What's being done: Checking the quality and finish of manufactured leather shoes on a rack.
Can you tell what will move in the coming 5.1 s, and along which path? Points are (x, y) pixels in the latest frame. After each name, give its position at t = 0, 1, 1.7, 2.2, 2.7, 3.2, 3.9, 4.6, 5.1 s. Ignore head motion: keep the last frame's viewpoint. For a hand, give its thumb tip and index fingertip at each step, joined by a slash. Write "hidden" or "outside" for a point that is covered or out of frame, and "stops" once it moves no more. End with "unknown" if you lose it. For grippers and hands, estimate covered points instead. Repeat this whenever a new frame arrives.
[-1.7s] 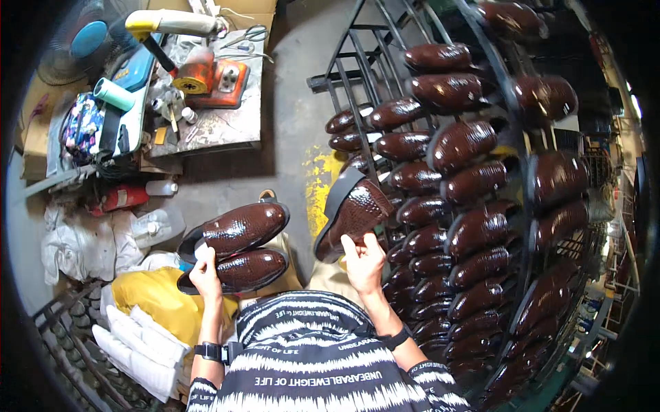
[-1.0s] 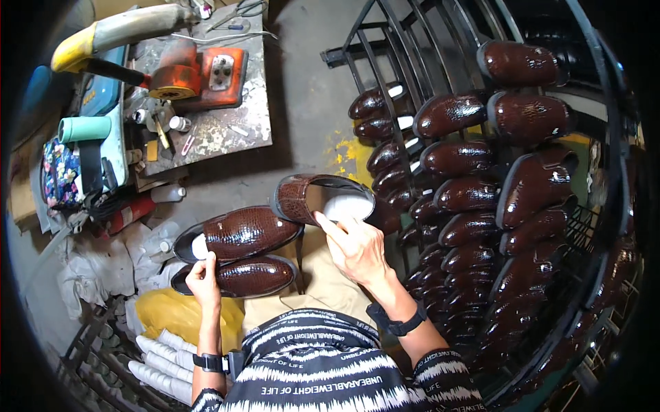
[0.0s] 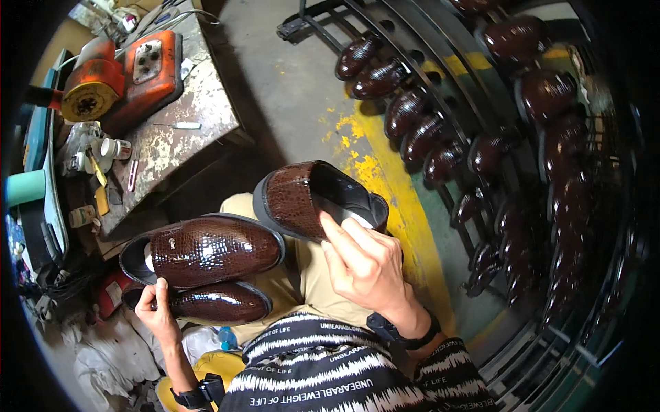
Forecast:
brown crocodile-pattern loafer with metal logo: (203, 250) (212, 271) (200, 279) (186, 275) (192, 275) stops
brown crocodile-pattern loafer: (204, 303) (224, 317) (219, 325) (203, 323) (215, 323) (213, 324) (213, 324) (208, 316) (212, 317)
brown crocodile-pattern loafer: (318, 202) (329, 321) (329, 321) (329, 321) (329, 321) (329, 321) (329, 321) (336, 319) (369, 315)
brown crocodile-pattern loafer: (442, 165) (442, 165) (443, 162) (412, 218) (409, 204) (411, 204) (445, 189) (448, 161) (448, 161)
left hand: (161, 281)/(165, 299) (176, 301)/(183, 294) (175, 305)/(185, 296) (166, 305)/(165, 287) (171, 300)/(181, 286) (170, 302)/(177, 285) (170, 299)/(180, 285) (169, 295)/(179, 281) (173, 296)/(183, 280)
right hand: (336, 243)/(328, 212) (445, 219)/(449, 224) (438, 162)/(430, 167) (411, 262)/(409, 248) (420, 259)/(424, 242) (428, 254)/(444, 240) (435, 214)/(430, 207) (389, 347)/(371, 310) (408, 331)/(406, 294)

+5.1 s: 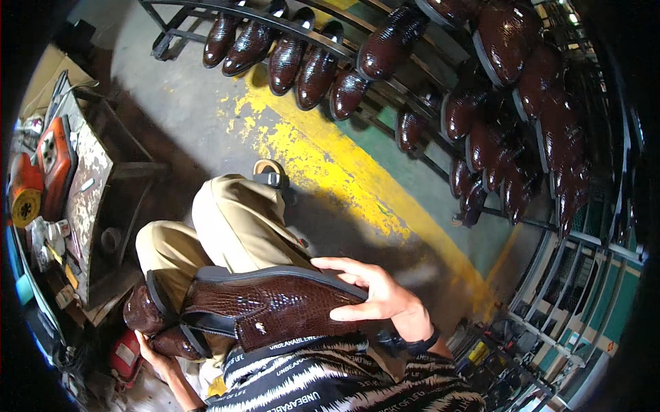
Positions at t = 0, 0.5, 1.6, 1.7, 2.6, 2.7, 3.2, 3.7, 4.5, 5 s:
brown crocodile-pattern loafer with metal logo: (146, 307) (149, 305) (152, 299) (151, 300) (163, 306) (170, 303) (202, 259) (193, 266) (200, 245) (196, 278)
brown crocodile-pattern loafer: (177, 343) (180, 340) (181, 338) (181, 340) (138, 334) (142, 332) (160, 321) (177, 303) (114, 290) (112, 313)
brown crocodile-pattern loafer: (273, 307) (377, 174) (380, 111) stops
left hand: (135, 334)/(142, 317) (136, 332)/(143, 315) (136, 330)/(143, 317) (137, 332)/(143, 319) (177, 336)/(169, 338) (178, 338)/(170, 339) (175, 315)/(124, 312) (187, 313)/(149, 302) (161, 334)/(93, 293) (107, 348)/(100, 314)
right hand: (336, 316)/(318, 268) (406, 270)/(398, 267) (363, 143)/(366, 140) (347, 157)/(349, 153) (207, 291)/(196, 221) (219, 327)/(194, 239) (226, 295)/(219, 227) (218, 296)/(208, 238) (252, 316)/(230, 236) (224, 305)/(211, 241)

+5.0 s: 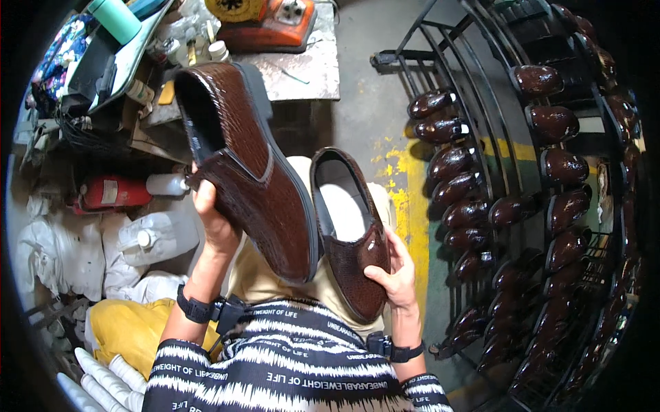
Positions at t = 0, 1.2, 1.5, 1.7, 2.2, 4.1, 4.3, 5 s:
brown crocodile-pattern loafer with metal logo: (351, 235) (333, 225) (338, 222) (336, 217) (333, 211) (337, 226) stops
brown crocodile-pattern loafer: (251, 175) (342, 6) outside outside outside (306, 219) (284, 241) (240, 228)
left hand: (194, 185)/(222, 157) (283, 193)/(278, 173) (295, 200)/(291, 182) (292, 198)/(289, 180) (290, 195)/(288, 179) (186, 211)/(211, 171) (211, 259)/(184, 207) (213, 231)/(207, 208)
right hand: (367, 269)/(386, 226) (392, 28)/(376, 27) outside outside outside (379, 291)/(414, 224) (330, 308)/(356, 238) (498, 219)/(489, 229)

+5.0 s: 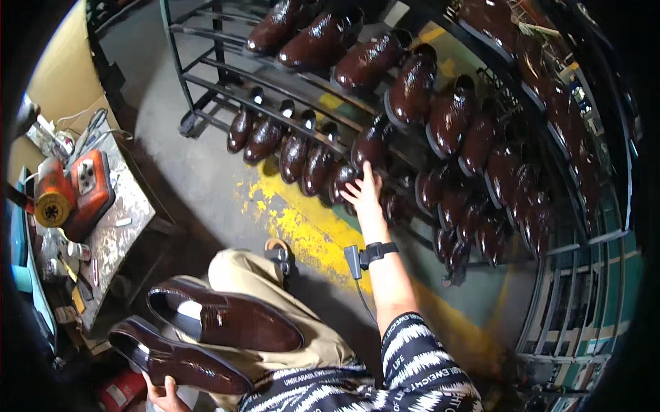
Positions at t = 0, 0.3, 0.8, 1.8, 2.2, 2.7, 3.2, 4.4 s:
brown crocodile-pattern loafer with metal logo: (227, 317) (227, 317) (227, 317) (227, 317) (227, 317) (227, 317) (225, 317) (199, 294)
brown crocodile-pattern loafer: (180, 360) (198, 357) (200, 355) (199, 357) (198, 357) (202, 361) (198, 352) (189, 333)
brown crocodile-pattern loafer: (372, 142) (368, 151) (367, 165) (356, 172) (358, 169) (385, 167) (389, 164) (389, 164)
left hand: (166, 377)/(152, 364) (190, 369)/(168, 359) (191, 363)/(180, 358) (190, 366)/(172, 356) (188, 368)/(167, 356) (190, 372)/(164, 355) (191, 366)/(165, 349) (186, 324)/(159, 309)
right hand: (364, 163)/(373, 173) (368, 149)/(370, 164) (368, 192)/(373, 186) (363, 226)/(359, 213) (370, 212)/(366, 205) (391, 181)/(389, 196) (255, 329)/(233, 277) (216, 331)/(216, 280)

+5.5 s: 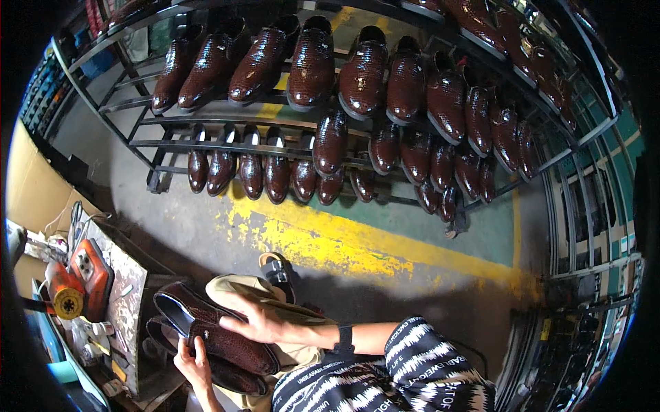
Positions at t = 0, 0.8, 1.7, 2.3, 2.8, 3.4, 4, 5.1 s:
brown crocodile-pattern loafer: (330, 142) (330, 142) (246, 123) stops
brown crocodile-pattern loafer: (385, 146) (385, 146) (385, 146) (385, 146) (379, 153) (294, 188) (310, 177) (316, 137)
left hand: (195, 337)/(195, 345) (195, 339)/(196, 344) (200, 348)/(196, 359) (203, 351)/(196, 358) (198, 346)/(196, 351) (196, 344)/(194, 354) stops
right hand: (223, 322)/(220, 292) (357, 170)/(356, 179) (242, 136)/(262, 136) (380, 157)/(379, 177) (383, 171)/(398, 176) (353, 220)/(345, 217) (359, 217)/(350, 214) (310, 156)/(330, 167)

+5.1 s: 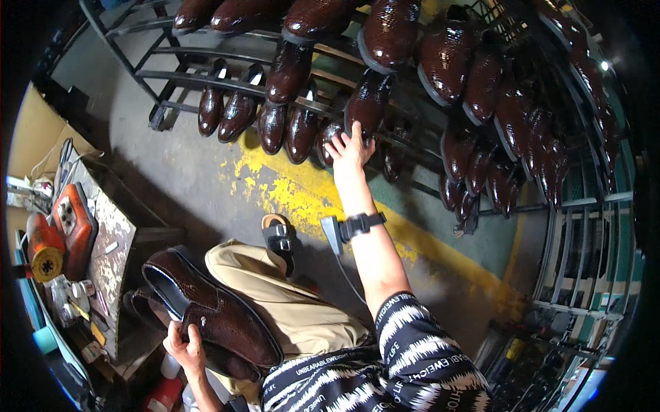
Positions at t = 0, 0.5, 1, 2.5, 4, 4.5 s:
brown crocodile-pattern loafer with metal logo: (211, 307) (244, 290) (292, 262) (434, 141) stops
brown crocodile-pattern loafer: (209, 352) (203, 308) (237, 279) (403, 126) stops
brown crocodile-pattern loafer: (289, 72) (289, 72) (289, 72) (284, 76) (258, 68) (258, 71)
brown crocodile-pattern loafer: (368, 103) (365, 106) (365, 106) (365, 106) (330, 89) (331, 95)
left hand: (189, 322)/(185, 334) (238, 314)/(223, 321) (305, 312)/(291, 301) (191, 304)/(187, 286) stops
right hand: (355, 122)/(370, 138) (253, 336)/(227, 283) (265, 265)/(286, 264) (292, 101)/(315, 95) (314, 107)/(307, 114) (240, 83)/(242, 90)

